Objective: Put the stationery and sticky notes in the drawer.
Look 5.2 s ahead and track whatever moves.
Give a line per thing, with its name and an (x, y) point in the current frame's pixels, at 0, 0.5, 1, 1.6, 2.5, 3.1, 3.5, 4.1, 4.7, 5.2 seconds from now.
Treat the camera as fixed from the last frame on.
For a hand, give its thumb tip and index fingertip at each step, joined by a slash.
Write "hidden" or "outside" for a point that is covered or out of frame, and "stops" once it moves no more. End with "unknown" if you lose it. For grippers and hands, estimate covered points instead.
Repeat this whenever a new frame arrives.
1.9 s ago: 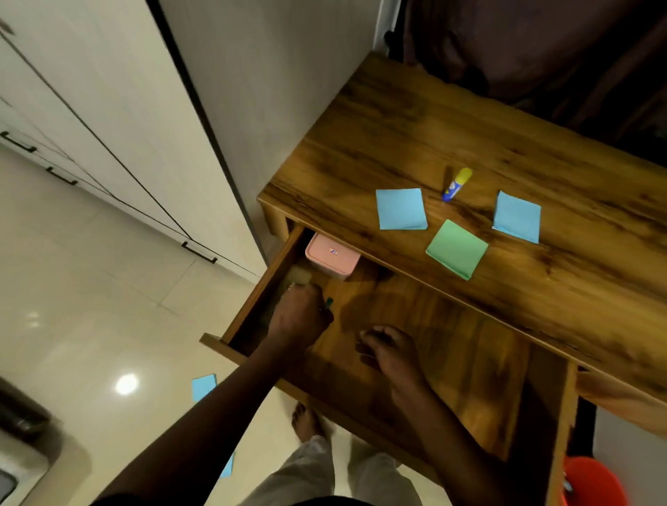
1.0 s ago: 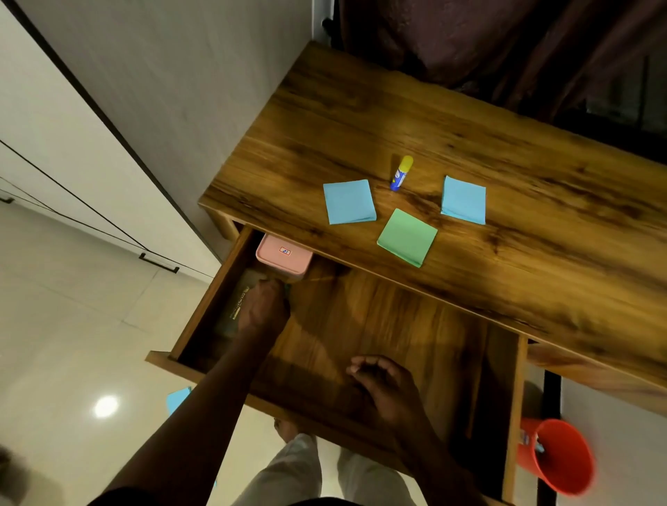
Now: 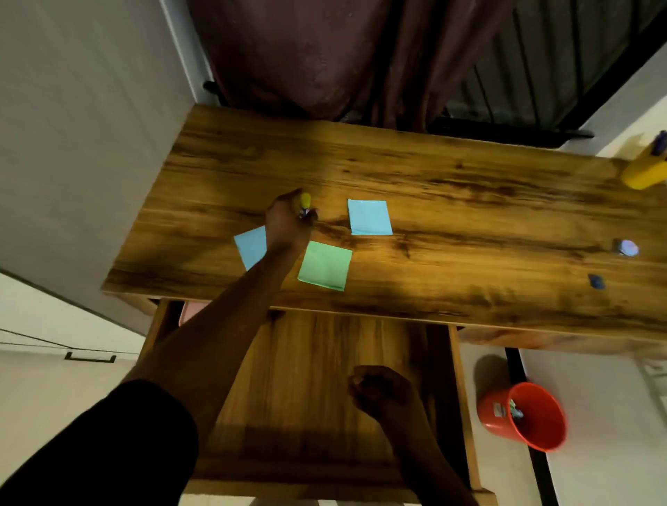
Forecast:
yellow and blue glue stick: (304, 206) (369, 271) (522, 303) (486, 334) (240, 384) (255, 351) (252, 355) (245, 363) stops
small dark blue sharpener: (596, 282) (596, 282) (596, 282) (603, 293) (308, 384) (298, 401) (294, 405) (254, 406) (219, 409) (206, 413)
left hand: (316, 213)/(307, 204) (383, 277)/(379, 262) (558, 311)/(548, 301) (515, 340)/(509, 335) (253, 385)/(241, 373) (257, 361)/(255, 362) (252, 364)/(252, 366) (204, 356)/(211, 359) (174, 402)/(183, 394) (303, 355)/(305, 348)
right hand: (358, 383)/(355, 375) (400, 362)/(395, 356) (576, 312)/(575, 300) (603, 299)/(604, 288) (304, 400)/(301, 372) (292, 411)/(291, 381) (289, 416)/(287, 385) (253, 413)/(246, 391) (217, 419)/(211, 395) (355, 364)/(351, 361)

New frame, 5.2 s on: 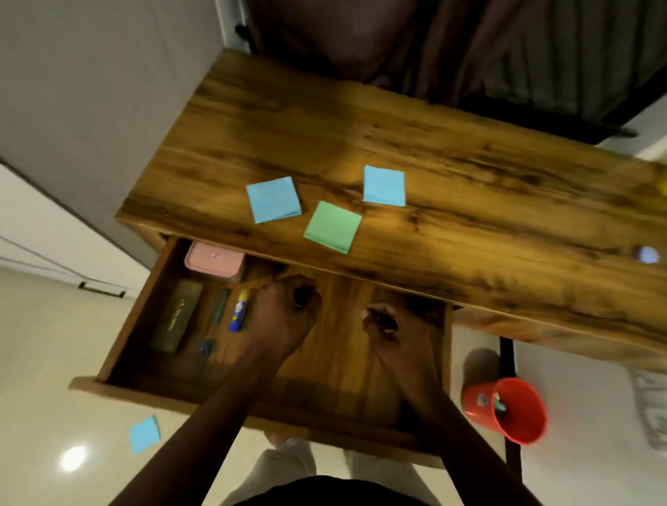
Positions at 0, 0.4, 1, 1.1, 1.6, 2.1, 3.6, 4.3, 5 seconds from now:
small round light blue container: (648, 255) (648, 255) (627, 259) (623, 260) (601, 265) (489, 281) (242, 344) stops
blue sticky note pad: (274, 199) (274, 199) (274, 199) (274, 199) (274, 199) (274, 199) (274, 199) (304, 190) (320, 271)
green sticky note pad: (332, 226) (332, 226) (332, 226) (332, 226) (332, 226) (332, 226) (332, 226) (351, 226) (393, 320)
left hand: (315, 294)/(318, 289) (490, 290)/(499, 291) (640, 322)/(646, 325) (640, 321)/(648, 325) (605, 311)/(620, 315) (498, 302)/(496, 300) (235, 299)/(241, 291) (298, 202)/(283, 163) (312, 259)/(313, 249)
right hand: (363, 312)/(361, 308) (545, 293)/(540, 289) outside outside (651, 278)/(649, 257) (523, 296)/(521, 267) (286, 289)/(289, 279) (346, 235)/(371, 197) (402, 317)/(403, 310)

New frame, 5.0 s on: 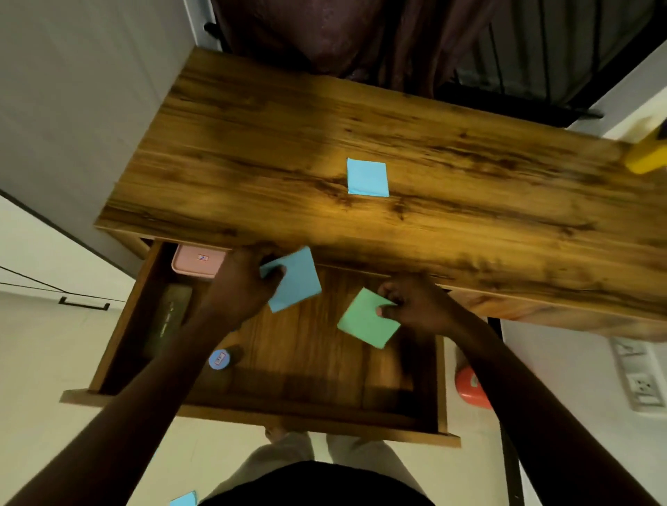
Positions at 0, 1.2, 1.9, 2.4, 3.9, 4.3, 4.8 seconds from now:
blue sticky note pad: (293, 279) (356, 386) (356, 379) stops
green sticky note pad: (369, 317) (399, 394) stops
blue sticky note pad: (367, 177) (367, 177) (367, 177) (370, 191) (381, 344) (388, 344) (406, 315)
left hand: (282, 267)/(282, 257) (359, 378)/(363, 354) (362, 223)/(358, 205) (365, 190)/(354, 188) (376, 338)/(372, 335) (382, 327)/(386, 328) (308, 387)/(313, 385)
right hand: (377, 312)/(377, 306) (401, 362)/(397, 352) (404, 230)/(406, 223) (382, 189)/(389, 191) (413, 332)/(406, 325) (410, 331)/(408, 323) (325, 379)/(323, 378)

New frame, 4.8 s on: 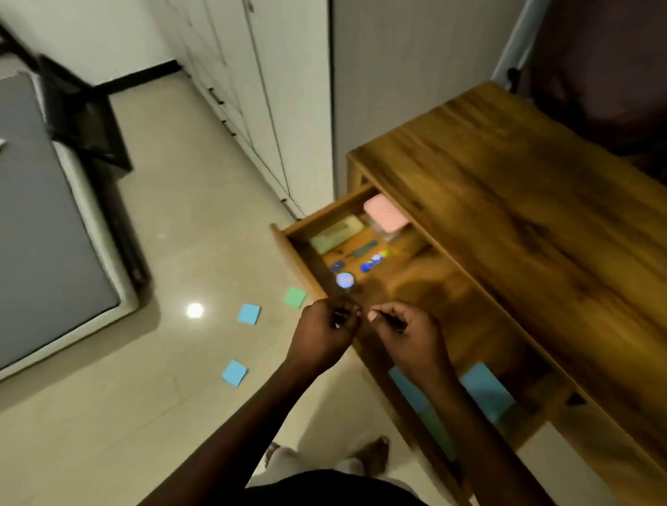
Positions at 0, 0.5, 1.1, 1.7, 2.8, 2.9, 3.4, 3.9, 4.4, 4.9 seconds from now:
blue sticky note pad: (249, 313) (249, 313) (249, 313) (249, 313) (220, 340) (216, 344) (157, 314) (214, 309) (405, 327) (422, 333)
blue sticky note pad: (235, 372) (235, 372) (235, 372) (235, 372) (201, 378) (191, 378) (118, 339) (148, 312) (314, 303) (360, 324)
left hand: (357, 313)/(361, 315) (134, 350)/(139, 349) (108, 345)/(106, 341) (191, 365)/(179, 359) (195, 378)/(192, 376) (185, 377)/(182, 376) (99, 336)/(113, 315) (137, 307)/(167, 285) (313, 301)/(325, 285) (358, 320)/(363, 305)
right hand: (372, 314)/(371, 314) (184, 334)/(183, 330) (145, 321)/(150, 316) (204, 325)/(211, 308) (221, 341)/(222, 337) (211, 342)/(215, 338) (147, 310)/(156, 302) (200, 307)/(222, 295) (414, 326)/(424, 310) (427, 325)/(432, 311)

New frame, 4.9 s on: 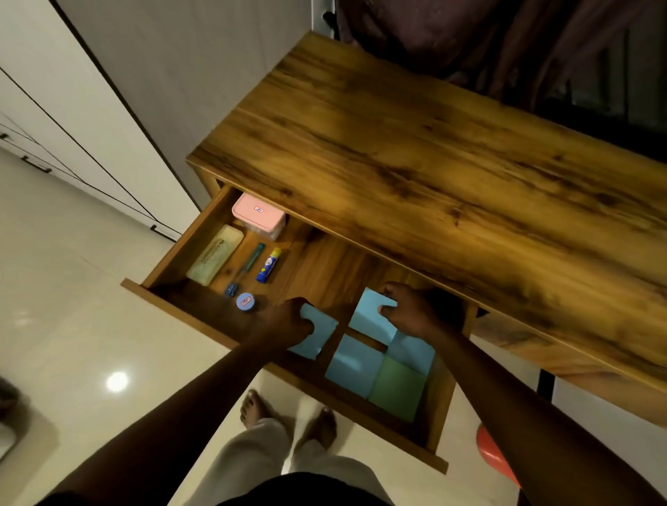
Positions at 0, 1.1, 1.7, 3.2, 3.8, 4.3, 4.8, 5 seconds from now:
blue sticky note pad: (313, 331) (324, 345) stops
green sticky note pad: (212, 325) (212, 325) (212, 325) (212, 325) (213, 320) (197, 326) (92, 306) (52, 285)
left hand: (309, 327)/(309, 309) (321, 344)/(311, 296) (258, 293)/(248, 282) (117, 333)/(116, 330) (170, 334)/(169, 332) (157, 336)/(157, 334) (66, 315)/(75, 314) (19, 296)/(29, 292)
right hand: (377, 306)/(378, 290) (374, 327)/(378, 291) (277, 291)/(281, 280) (157, 319)/(181, 315) (204, 325)/(229, 319) (193, 331)/(199, 328) (92, 307)/(99, 302) (52, 285)/(66, 279)

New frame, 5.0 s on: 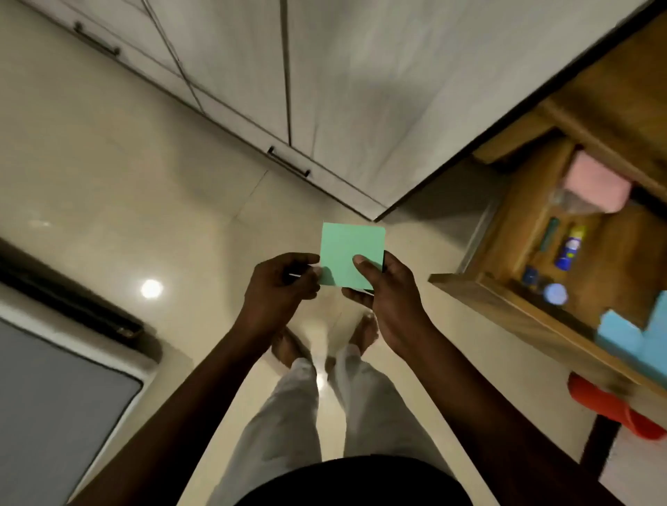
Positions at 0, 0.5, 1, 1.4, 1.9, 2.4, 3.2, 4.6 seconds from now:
green sticky note pad: (351, 256) (619, 342) outside outside outside outside outside hidden
wooden desk drawer: (584, 276) (584, 276) (584, 276) (584, 276) (584, 276) (584, 276) (622, 302) (648, 248)
left hand: (314, 268)/(315, 259) (595, 351)/(598, 338) outside outside outside (657, 304)/(655, 309) outside outside
right hand: (358, 258)/(358, 246) outside outside outside outside outside outside outside

